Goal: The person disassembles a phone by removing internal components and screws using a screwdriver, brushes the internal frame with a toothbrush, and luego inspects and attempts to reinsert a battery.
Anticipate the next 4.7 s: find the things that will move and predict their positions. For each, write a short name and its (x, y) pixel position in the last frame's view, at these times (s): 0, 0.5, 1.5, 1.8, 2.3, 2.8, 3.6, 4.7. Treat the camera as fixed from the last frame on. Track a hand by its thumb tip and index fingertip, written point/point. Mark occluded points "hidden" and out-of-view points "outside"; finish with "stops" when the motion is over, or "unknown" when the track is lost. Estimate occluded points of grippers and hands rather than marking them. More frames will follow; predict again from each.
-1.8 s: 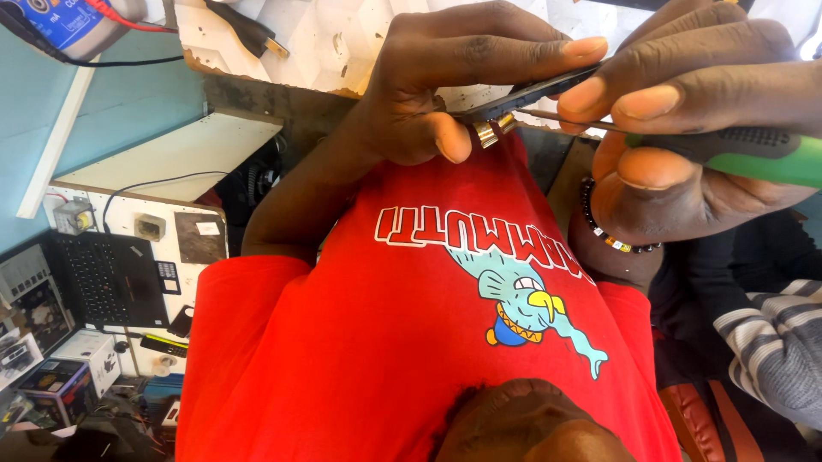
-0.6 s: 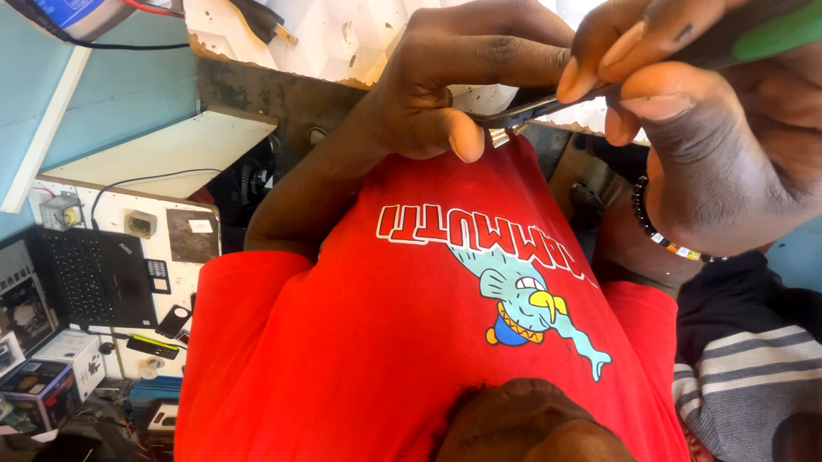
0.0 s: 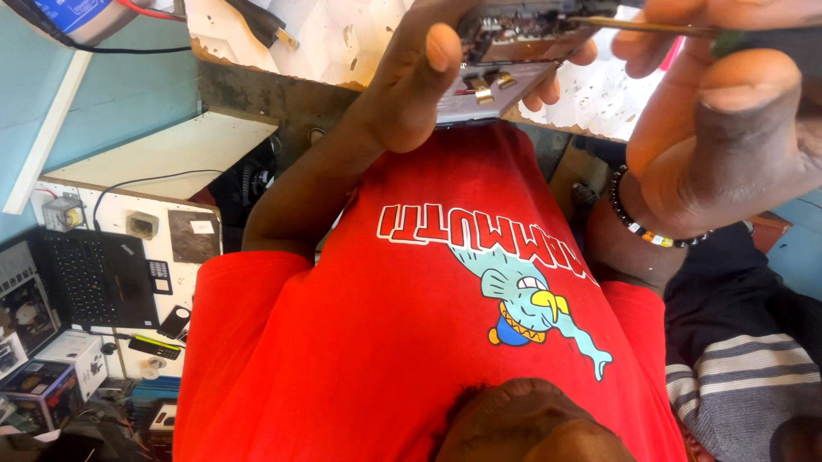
black phone frame with screen: (501, 64) (467, 63) (467, 66) (472, 63) (480, 57) (488, 55) (504, 23) (508, 47)
green-handled screwdriver: (738, 38) (587, 85) (565, 80) (569, 80) (578, 79) (578, 79) (602, 121) (665, 120)
phone motherboard: (516, 31) (467, 11) (468, 14) (466, 13) hidden hidden outside outside
left hand: (425, 71)/(557, 25) outside/(501, 24) (459, 44)/(493, 19) (466, 36)/(498, 22) (466, 25)/(505, 17) (470, 30)/(501, 22) outside (468, 14)/(549, 14)
right hand: (727, 88)/(717, 25) (534, 67)/(574, 28) (529, 40)/(552, 10) (531, 6)/(553, 2) (539, 1)/outside (544, 2)/outside (602, 147)/(623, 85) (657, 139)/(711, 99)

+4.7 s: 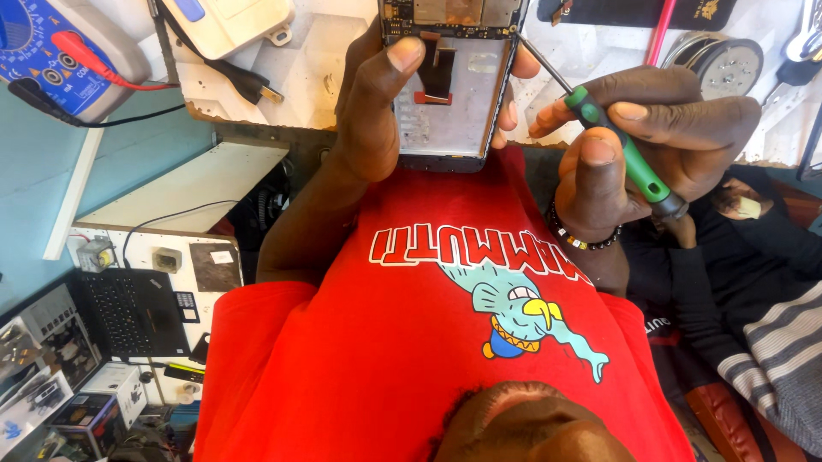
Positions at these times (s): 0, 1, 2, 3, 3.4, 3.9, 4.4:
green-handled screwdriver: (604, 128) (620, 133) (625, 82) (630, 67) (648, 37) (577, 60) (585, 60)
phone motherboard: (452, 13) (464, 28) (465, 21) (459, 18) (471, 20) (467, 14) (477, 18)
left hand: (402, 46)/(490, 38) (421, 65)/(489, 36) (415, 67)/(469, 48) (424, 66)/(467, 43) (434, 69)/(488, 45) (435, 58)/(481, 30) (444, 64)/(493, 18)
right hand: (598, 147)/(644, 107) (616, 144)/(669, 110) (662, 82)/(653, 59) (528, 72)/(598, 43) (517, 56)/(622, 9) (503, 60)/(536, 13) (533, 68)/(550, 25)

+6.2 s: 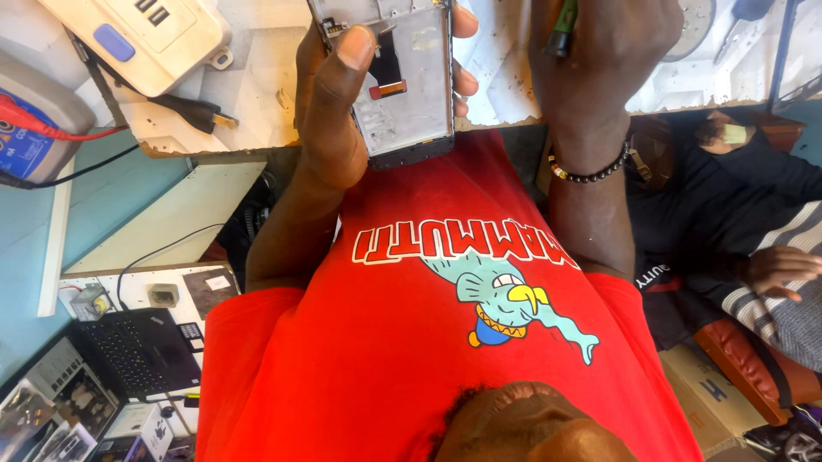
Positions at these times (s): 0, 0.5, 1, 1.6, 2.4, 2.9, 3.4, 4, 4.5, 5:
black phone frame with screen: (396, 54) (394, 54) (347, 29) (320, 28) (409, 96) (442, 208) (370, 19) (370, 0) outside (410, 16)
green-handled screwdriver: hidden (547, 9) (526, 40) (429, 37) (438, 27) (447, 17) stops
left hand: (347, 46)/(421, 20) (356, 45)/(420, 11) (271, 29)/outside outside outside (362, 268)/(565, 134) outside outside outside outside

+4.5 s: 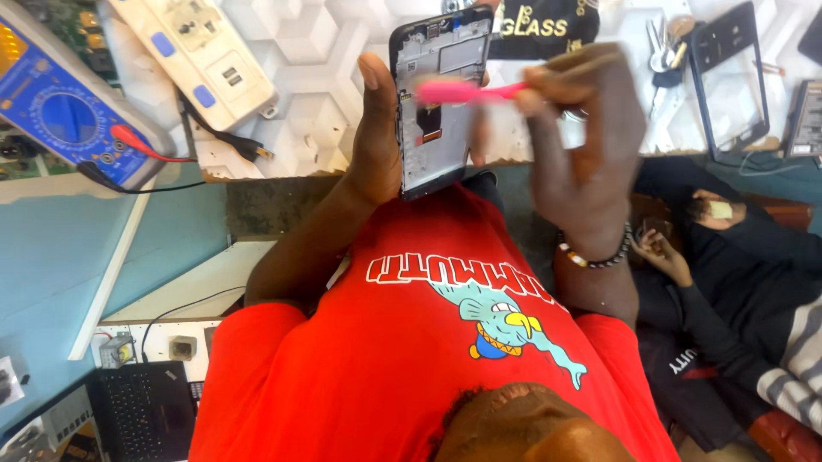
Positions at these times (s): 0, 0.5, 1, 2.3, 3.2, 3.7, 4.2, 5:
black phone frame with screen: (439, 100) (439, 106) (491, 126) (524, 144) (507, 145) (510, 138) (351, 151) (244, 94)
pink toothbrush: (507, 92) (618, 62) (600, 147) (670, 152) (659, 160) (631, 151) (556, 140) (363, 84)
left hand: (350, 67)/(477, 90) (354, 63)/(493, 90) (431, 65)/(548, 130) (491, 85)/(577, 138) (469, 65)/(585, 88) (469, 78)/(561, 127) (266, 119)/(378, 85) (175, 52)/(184, 52)
right hand: (568, 61)/(587, 74) (594, 69)/(617, 87) (634, 137)/(653, 159) (655, 151)/(671, 166) (649, 162)/(665, 177) (631, 153)/(649, 169) (573, 160)/(592, 156) (405, 121)/(387, 92)

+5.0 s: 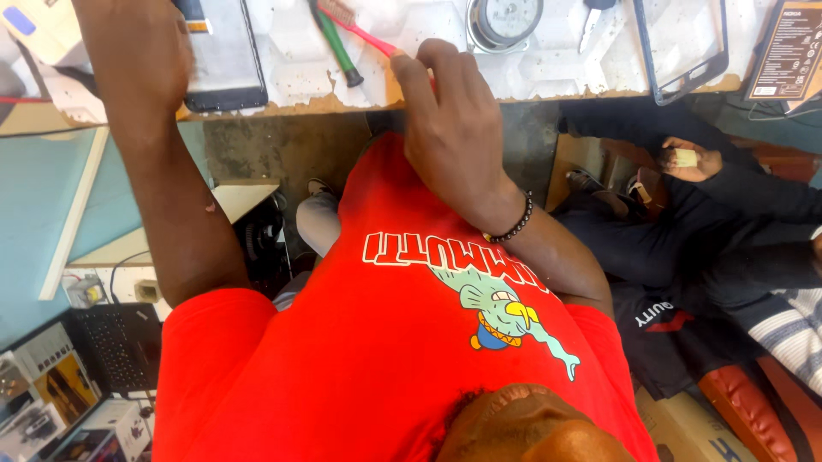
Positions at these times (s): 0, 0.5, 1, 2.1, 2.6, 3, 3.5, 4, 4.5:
black phone frame with screen: (216, 32) (301, 48) stops
phone motherboard: hidden hidden outside (628, 124) (606, 36) outside outside (661, 6) (650, 10)
pink toothbrush: (385, 49) (240, 43) stops
Nokia phone battery: (786, 51) (786, 51) (786, 51) (786, 51) (786, 51) (786, 51) (786, 51) outside (760, 38)
left hand: outside (317, 22)/outside (383, 59)/outside (526, 157)/(536, 112) (544, 86)/(551, 42) (562, 50)/(576, 4) (549, 36)/outside (555, 41)/outside (548, 47)/outside

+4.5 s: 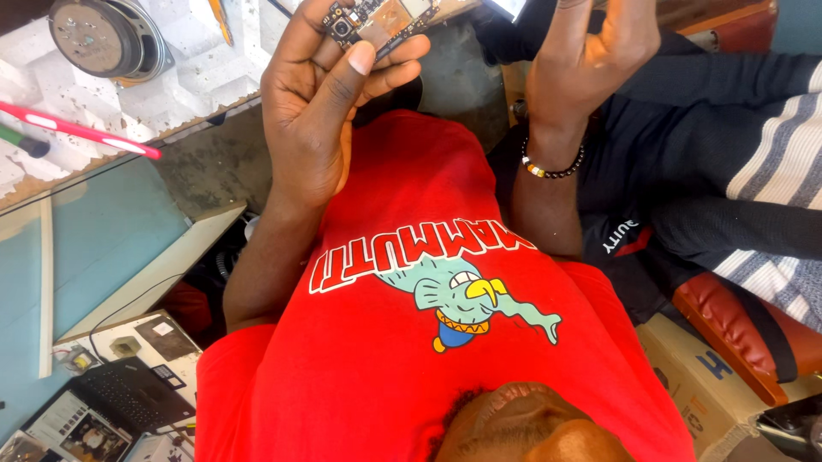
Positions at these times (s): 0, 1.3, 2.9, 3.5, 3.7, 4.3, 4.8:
black phone frame with screen: (147, 115) (147, 115) hidden (107, 159) (117, 142) (127, 142) (138, 144)
Nokia phone battery: (509, 8) outside (62, 274) (43, 305) (59, 278) (55, 260) (78, 189)
right hand: outside (581, 42)/(610, 7) (242, 208)/(213, 236) (220, 222)/(203, 263) (224, 214)/(210, 244) (226, 199)/(216, 227) (249, 154)/(271, 137)

